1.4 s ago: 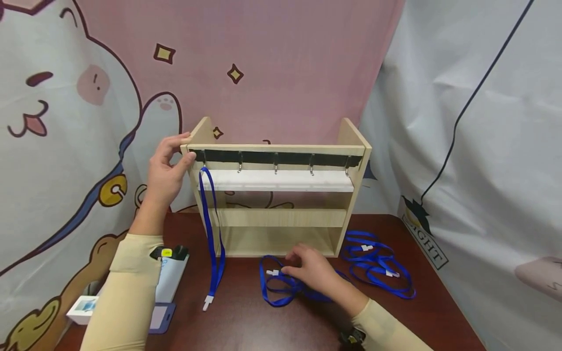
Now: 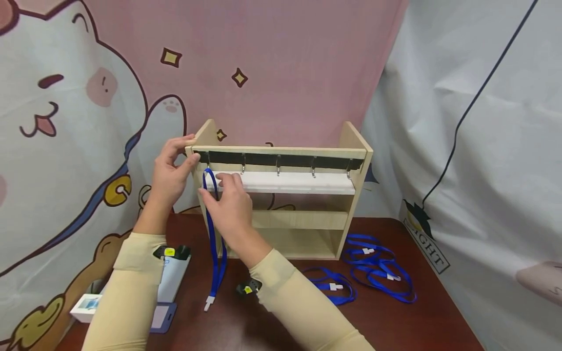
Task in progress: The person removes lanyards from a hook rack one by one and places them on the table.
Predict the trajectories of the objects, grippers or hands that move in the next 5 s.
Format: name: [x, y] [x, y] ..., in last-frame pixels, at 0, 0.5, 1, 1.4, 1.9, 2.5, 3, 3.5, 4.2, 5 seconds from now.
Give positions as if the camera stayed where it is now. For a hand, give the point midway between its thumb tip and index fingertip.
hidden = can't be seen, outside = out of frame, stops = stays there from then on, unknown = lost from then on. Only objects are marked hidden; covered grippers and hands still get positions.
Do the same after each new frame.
blue lanyard with white clip: [213, 240] [214, 242] [216, 241] [226, 226] [232, 228] [242, 228] [221, 240] [237, 257] [249, 277] [237, 290]
right hand: [213, 183] [209, 185] [216, 179] [218, 174] [238, 178] [241, 178] [223, 202] [239, 219] [251, 235] [235, 268]

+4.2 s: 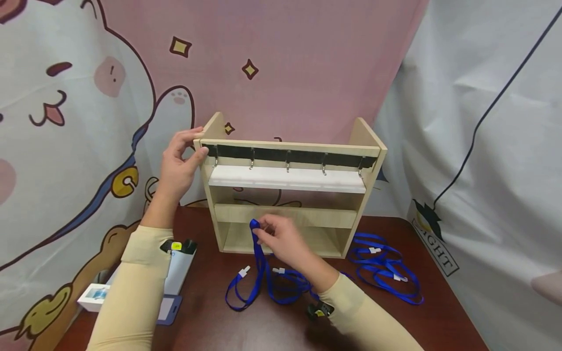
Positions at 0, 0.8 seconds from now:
blue lanyard with white clip: [256, 274] [243, 286]
right hand: [258, 232] [241, 264]

